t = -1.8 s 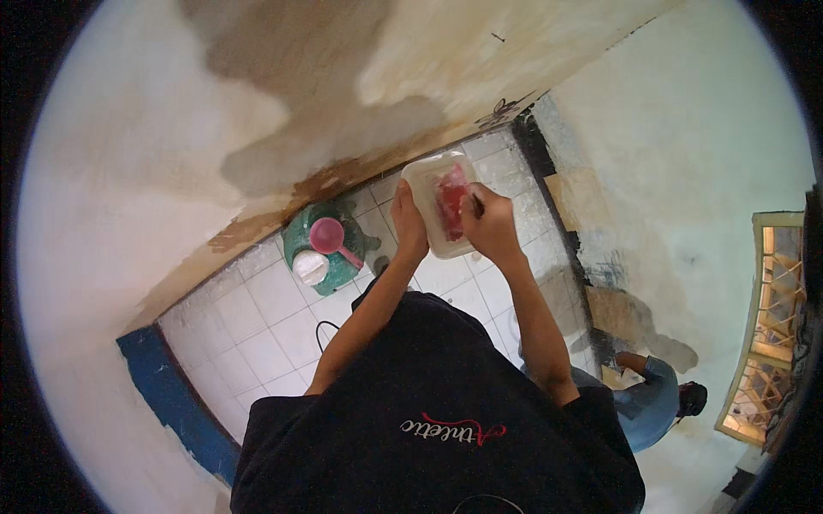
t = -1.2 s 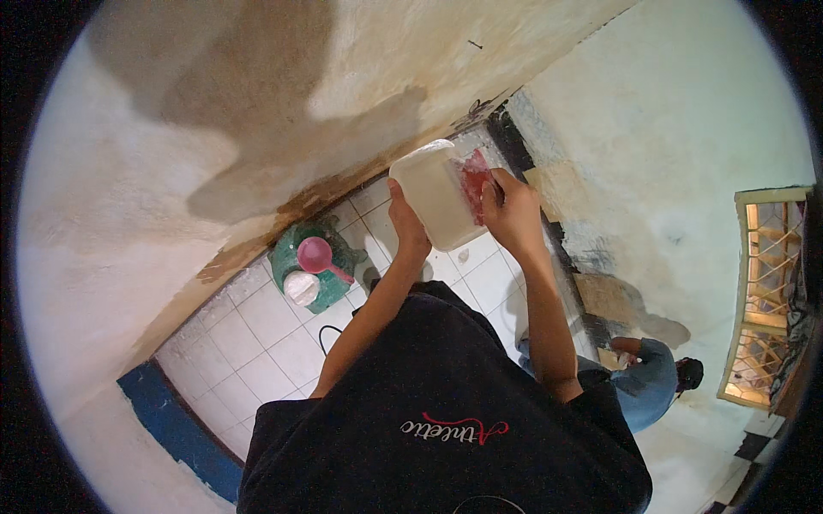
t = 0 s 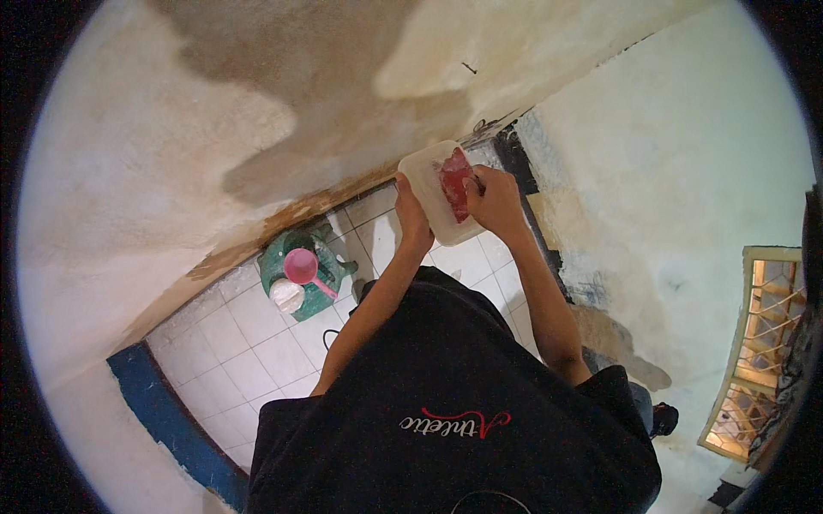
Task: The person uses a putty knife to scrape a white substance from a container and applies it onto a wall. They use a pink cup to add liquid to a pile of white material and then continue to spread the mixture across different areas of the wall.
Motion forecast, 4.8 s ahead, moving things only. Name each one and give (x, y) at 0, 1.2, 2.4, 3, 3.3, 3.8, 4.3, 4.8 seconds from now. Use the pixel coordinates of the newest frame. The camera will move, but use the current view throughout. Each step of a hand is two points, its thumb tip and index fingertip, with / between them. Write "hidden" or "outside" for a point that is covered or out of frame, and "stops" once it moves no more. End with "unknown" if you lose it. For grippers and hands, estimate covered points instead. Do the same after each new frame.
white rectangular plastic container: (441, 193) (393, 235) (389, 231) (392, 239) (384, 230) (408, 219) (414, 226) (399, 219)
red putty knife: (457, 184) (409, 229) (403, 230) (421, 230) (421, 222) (421, 216) (415, 223) (399, 213)
left hand: (397, 175)/(422, 172) (348, 213)/(378, 210) (344, 217)/(377, 206) (344, 221)/(373, 213) (342, 215)/(369, 208) (372, 203)/(397, 198) (375, 211)/(403, 206) (367, 207)/(391, 203)
right hand: (464, 185)/(467, 183) (419, 225)/(421, 227) (414, 226)/(423, 226) (427, 226)/(425, 231) (426, 221)/(425, 222) (423, 222)/(430, 222) (421, 221)/(430, 222) (408, 214)/(413, 215)

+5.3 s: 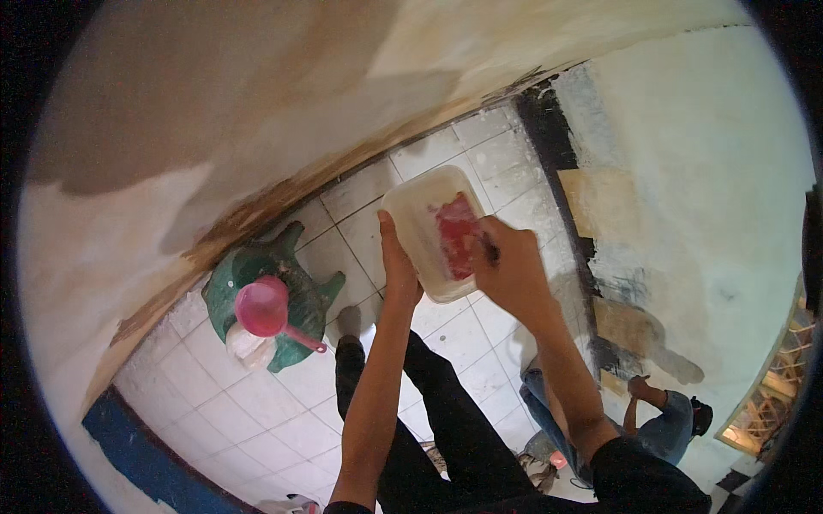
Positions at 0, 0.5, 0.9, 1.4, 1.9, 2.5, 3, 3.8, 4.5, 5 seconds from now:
white rectangular plastic container: (435, 234) (416, 242) (414, 243) (405, 228) (395, 212) (382, 308) (365, 347) (324, 365) (332, 361) (353, 359)
red putty knife: (459, 235) (434, 241) (443, 238) (448, 230) (496, 110) (512, 108) (500, 73) (475, 82) (466, 132) (525, 76)
left hand: (378, 214)/(419, 202) (360, 218)/(401, 211) (361, 217)/(393, 205) (351, 197)/(389, 193) (343, 193)/(371, 181) (328, 300)/(352, 282) (312, 339)/(336, 322) (267, 358)/(290, 339) (273, 354)/(294, 337) (304, 348)/(325, 332)
right hand: (477, 237)/(485, 242) (448, 243)/(451, 243) (452, 236)/(449, 235) (459, 230)/(450, 222) (507, 106)/(496, 96) (519, 103)/(504, 96) (511, 57)/(494, 58) (489, 69)/(479, 67) (463, 131)/(460, 117) (543, 60)/(533, 61)

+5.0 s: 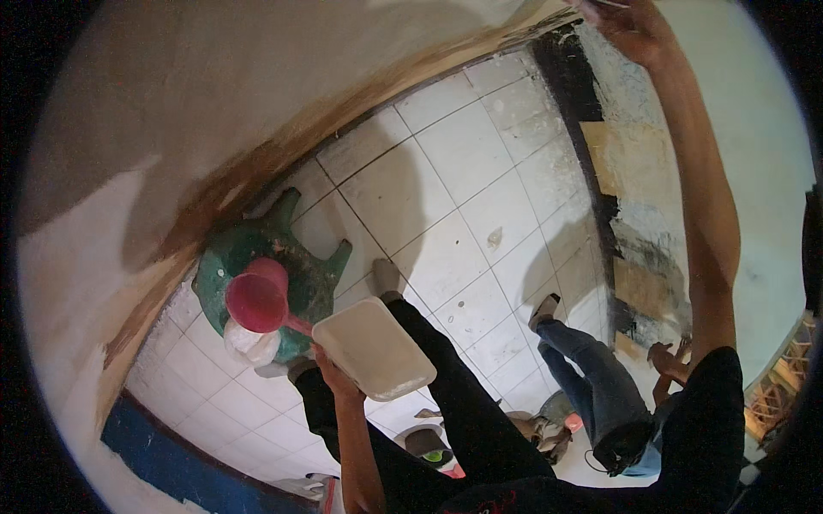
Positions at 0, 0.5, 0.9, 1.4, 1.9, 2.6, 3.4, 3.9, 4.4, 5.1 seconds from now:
white rectangular plastic container: (374, 350) (362, 349) (370, 358) (362, 355) (374, 355) (346, 376) (375, 354) (362, 373) (341, 384) (367, 368)
red putty knife: (589, 6) (563, 37) (684, 29) (644, 20) (602, 15) (612, 47) (558, 32) hidden outside (502, 74)
left hand: (315, 342)/(339, 318) (296, 344)/(316, 320) (301, 352)/(324, 326) (298, 349)/(321, 323) (298, 352)/(323, 324) (280, 372)/(301, 343) (301, 349)/(327, 321) (288, 370)/(315, 339) (275, 383)/(301, 355) unknown
right hand: outside (589, 16)/(571, 13) (697, 19)/(676, 7) outside (623, 8)/outside (629, 39)/(612, 24) (563, 22)/(551, 13) unknown

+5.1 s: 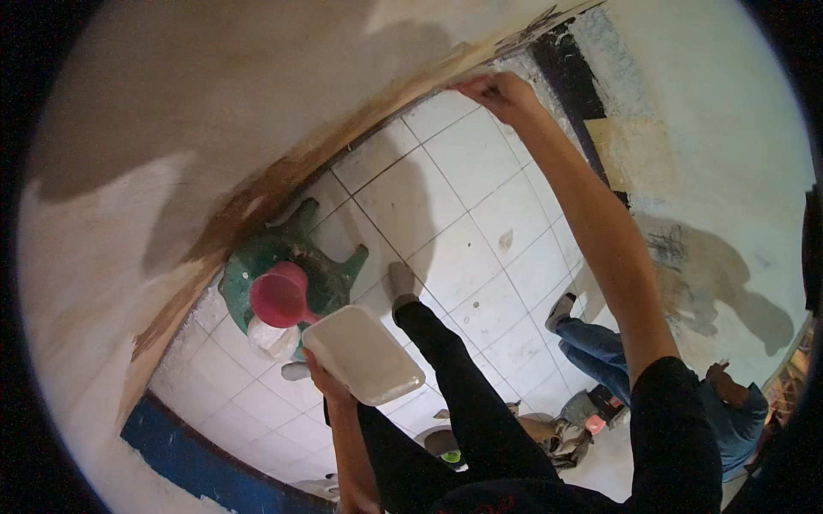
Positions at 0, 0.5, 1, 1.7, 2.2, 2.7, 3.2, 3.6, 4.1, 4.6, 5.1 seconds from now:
white rectangular plastic container: (368, 362) (386, 350) (379, 348) (366, 346) (333, 345) (310, 350) (302, 336) (302, 316) (281, 309) (293, 350) (308, 390)
red putty knife: (471, 86) (525, 35) (552, 36) (595, 42) (345, 362) (322, 349) (338, 333) (336, 330) (302, 231) (235, 179) (302, 180)
right hand: (481, 79)/(465, 76) (544, 34)/(525, 22) outside (616, 60)/(601, 39) (361, 372)/(360, 353) (335, 351)/(332, 338) (347, 328)/(340, 319) (346, 338)/(341, 315) (319, 242)/(318, 226) (241, 159)/(232, 157) (303, 175)/(295, 165)

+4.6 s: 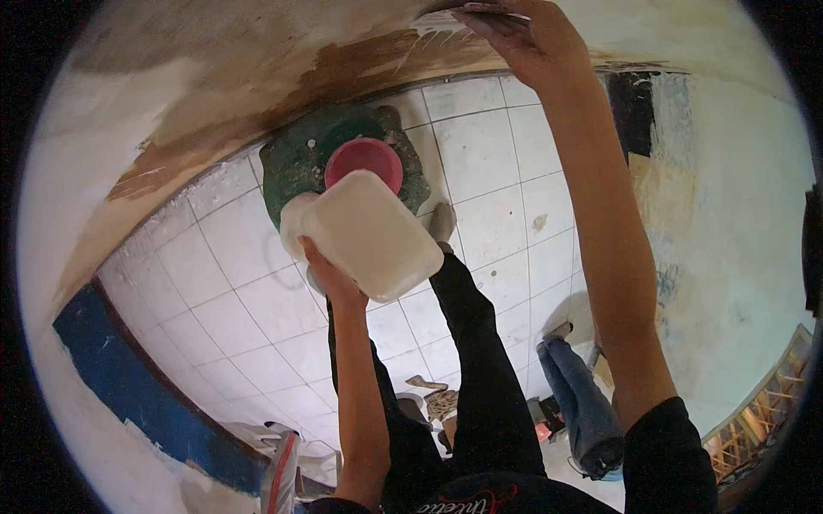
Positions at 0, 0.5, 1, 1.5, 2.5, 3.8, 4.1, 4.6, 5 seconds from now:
white rectangular plastic container: (372, 236) (360, 296) (358, 297) (362, 303) (360, 309) (353, 320) (365, 309) (387, 292) (378, 303)
red putty knife: (473, 15) (437, 74) (508, 26) (501, 45) (547, 43) (601, 41) (502, 65) (529, 75) (563, 49)
left hand: (299, 240)/(325, 212) (297, 303)/(318, 272) (287, 311)/(306, 277) (293, 316)/(313, 282) (291, 322)/(311, 287) (285, 331)/(300, 297) (294, 323)/(314, 286) (314, 303)/(332, 272) (308, 311)/(326, 279)
right hand: (508, 6)/outside (444, 69)/(436, 58) (523, 34)/(509, 18) (507, 28)/(505, 17) (572, 40)/(551, 27) (615, 26)/(583, 18) (518, 38)/(502, 39) (543, 58)/(521, 55) (571, 48)/(557, 46)

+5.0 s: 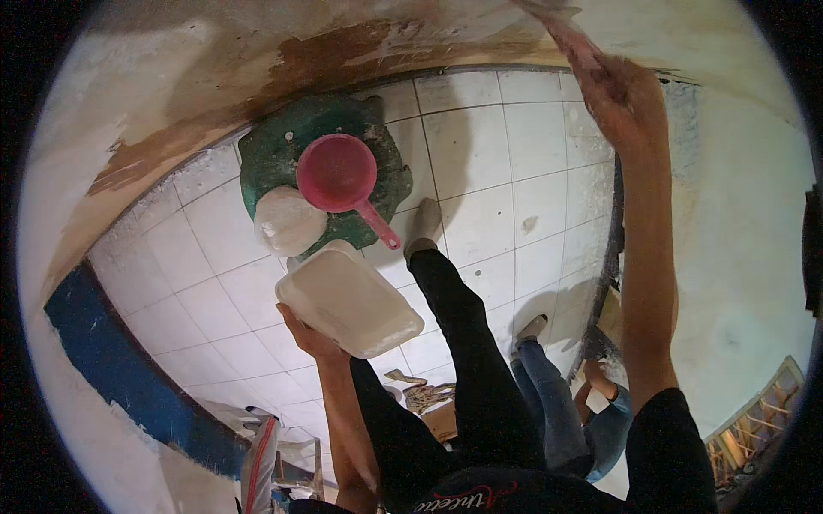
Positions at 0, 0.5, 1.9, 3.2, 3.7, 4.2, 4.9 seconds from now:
white rectangular plastic container: (350, 302) (352, 298) (346, 315) (337, 324) (345, 321) (342, 320) (338, 319)
red putty knife: (574, 45) (461, 43) (455, 44) (491, 40) (490, 42) (425, 16) (526, 60)
left hand: (279, 306)/(300, 273) (278, 305)/(301, 272) (279, 325)/(302, 293) (267, 329)/(293, 294) (275, 323)/(302, 289) unknown
right hand: (582, 45)/(567, 42) (458, 38)/(455, 23) (439, 56)/(432, 39) (502, 34)/(482, 29) (519, 24)/(484, 25) (439, 22)/(431, 6) (528, 58)/(513, 48)

